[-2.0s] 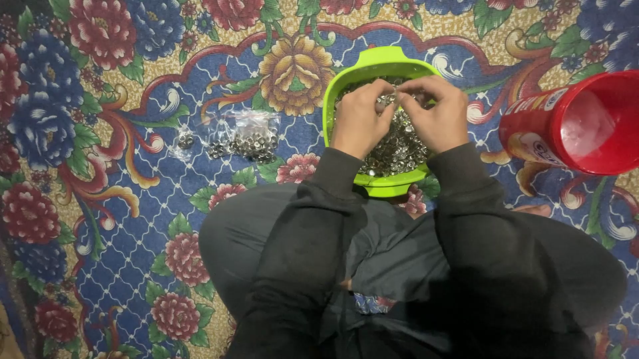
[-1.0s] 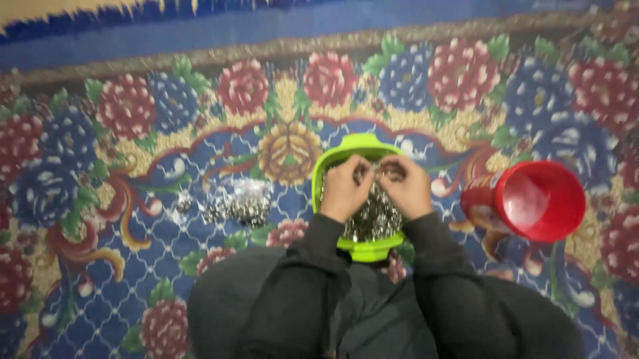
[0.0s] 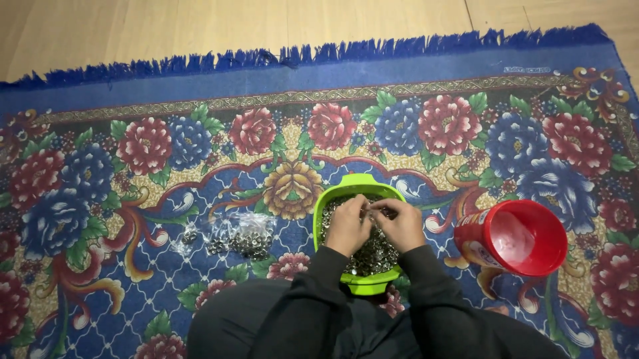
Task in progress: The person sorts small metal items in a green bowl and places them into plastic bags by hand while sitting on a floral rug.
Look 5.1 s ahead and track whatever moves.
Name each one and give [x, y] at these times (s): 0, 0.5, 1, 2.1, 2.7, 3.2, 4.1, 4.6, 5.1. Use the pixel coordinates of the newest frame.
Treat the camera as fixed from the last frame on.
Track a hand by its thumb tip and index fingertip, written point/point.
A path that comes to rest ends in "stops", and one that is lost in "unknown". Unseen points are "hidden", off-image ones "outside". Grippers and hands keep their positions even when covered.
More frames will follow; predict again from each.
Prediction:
small clear plastic bag: [369, 210] [376, 212] [371, 212] [350, 193] [359, 192] [372, 205] [383, 196] [383, 195] [328, 210]
left hand: [366, 218]/[367, 212] [380, 229]/[378, 197] [381, 220]/[378, 198] [364, 193]/[352, 180] [367, 196]/[356, 182] [376, 213]/[374, 196] [365, 193]/[359, 188] [364, 193]/[361, 185] [373, 222]/[370, 217]
right hand: [374, 212]/[371, 204] [385, 206]/[378, 197] [379, 207]/[383, 194] [376, 231]/[369, 226] [374, 205]/[376, 199] [374, 201]/[375, 196] [402, 189]/[410, 181] [394, 192]/[401, 178] [328, 203]/[327, 197]

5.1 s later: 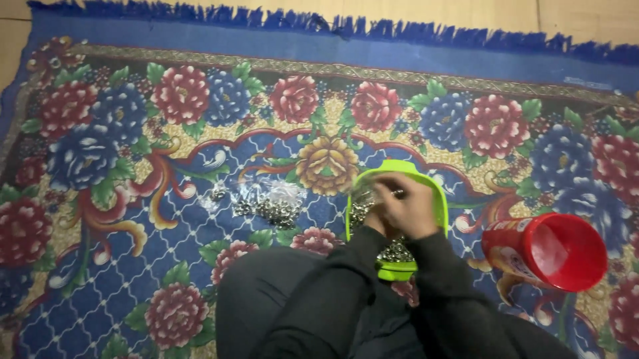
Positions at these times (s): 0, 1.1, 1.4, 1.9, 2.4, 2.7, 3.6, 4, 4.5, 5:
small clear plastic bag: [363, 191] [283, 211] stops
small clear plastic bag: hidden hidden hidden hidden [470, 192] [440, 207] [432, 194] [430, 195] [427, 194] [417, 193]
left hand: [402, 213]/[400, 207] [385, 223]/[386, 207] [384, 219]/[385, 214] [386, 217]/[390, 216] [397, 212]/[392, 211] [421, 181]/[423, 189] [427, 200]/[428, 199] [428, 203]/[425, 201] [421, 197]/[419, 196] [408, 188]/[408, 190]
right hand: [374, 184]/[374, 178] [584, 220]/[587, 225] [527, 243]/[548, 232] [554, 231]/[558, 232] [476, 188]/[479, 174] [434, 207]/[431, 189] [430, 201]/[437, 191] [430, 198]/[431, 192] [426, 197]/[431, 190] [423, 201]/[418, 194]

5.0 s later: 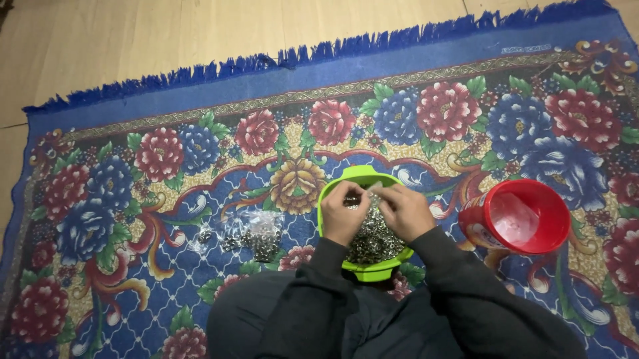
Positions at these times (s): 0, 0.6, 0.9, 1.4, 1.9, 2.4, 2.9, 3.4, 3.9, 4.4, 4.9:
small clear plastic bag: [373, 195] [365, 221] [364, 220] [368, 221] [364, 216] [363, 215] [354, 210] [354, 209] [356, 207] stops
left hand: [363, 193]/[362, 194] [376, 233]/[375, 197] [378, 233]/[377, 201] [382, 232]/[382, 197] [381, 225]/[373, 196] [379, 225]/[372, 197] [375, 214]/[362, 190] [373, 213]/[361, 190] [373, 213]/[360, 189] [376, 215]/[364, 190] [378, 214]/[369, 194]
right hand: [382, 201]/[376, 195] [377, 217]/[369, 207] [377, 220]/[369, 208] [383, 219]/[372, 213] [380, 211]/[369, 204] [378, 206]/[385, 190] [390, 243]/[390, 225] [386, 214]/[380, 204] [391, 199]/[385, 191] [391, 200]/[391, 189] [388, 198]/[385, 192]

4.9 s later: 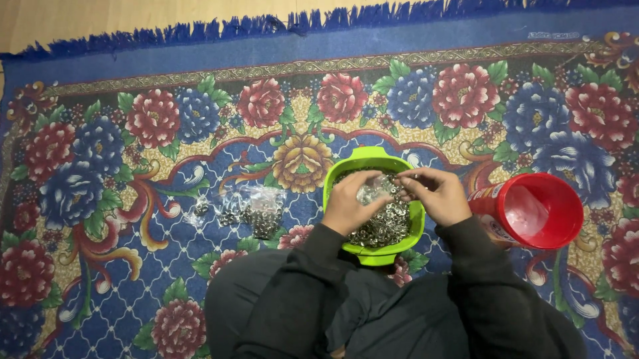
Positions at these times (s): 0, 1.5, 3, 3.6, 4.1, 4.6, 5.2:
small clear plastic bag: [371, 190] [361, 179] [387, 191] [409, 183] stops
left hand: [390, 197]/[382, 175] [374, 175]/[367, 163] [387, 196]/[385, 162] [381, 218]/[384, 210] [382, 193]/[394, 195] [387, 194]/[397, 193] [387, 204]/[394, 192]
right hand: [403, 181]/[399, 175] [400, 183]/[397, 187] [398, 189]/[394, 178] [424, 176]/[422, 171] [432, 174]/[430, 168] stops

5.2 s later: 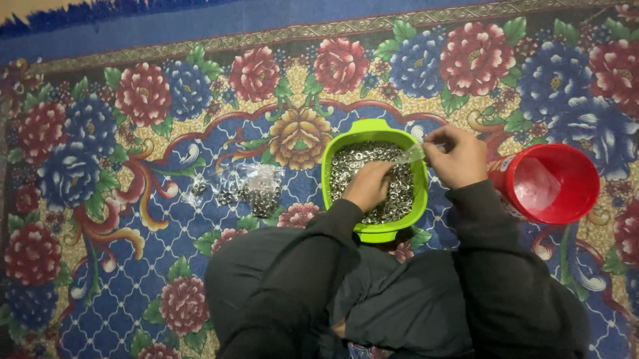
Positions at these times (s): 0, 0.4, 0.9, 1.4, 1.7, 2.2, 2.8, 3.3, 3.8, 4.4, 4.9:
small clear plastic bag: [409, 156] [413, 154] [390, 165] [383, 171] [373, 188] [358, 174] [360, 169] [365, 169] [367, 165] [369, 168] [360, 162]
left hand: [386, 180]/[394, 166] [397, 172]/[396, 169] [393, 169]/[391, 155] [384, 173]/[388, 149] [387, 206]/[379, 158] [379, 188]/[369, 162] [378, 182]/[366, 153] [382, 180]/[373, 142] [387, 178]/[374, 138] [384, 182]/[378, 145] [374, 156]/[366, 133]
right hand: [430, 145]/[429, 140] [427, 146]/[426, 139] [398, 159]/[394, 152] [402, 165]/[390, 159] [395, 188]/[377, 162] [394, 168]/[385, 147] [383, 178]/[385, 171] [393, 165]/[389, 155] [405, 153]/[404, 145] [379, 162]/[377, 149] [377, 183]/[379, 178]

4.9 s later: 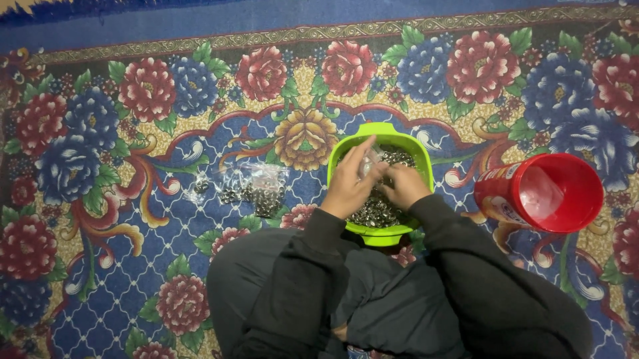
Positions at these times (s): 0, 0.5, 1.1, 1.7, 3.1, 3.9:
left hand: [386, 158]/[376, 135] [375, 161]/[371, 130] [371, 157]/[369, 129] [379, 162]/[368, 125] [385, 164]/[372, 128] [388, 166]/[372, 128]
right hand: [381, 186]/[383, 180] [379, 202]/[379, 180] [397, 171]/[394, 164] [388, 181]/[384, 169] [379, 190]/[379, 185] [375, 185]/[376, 175]

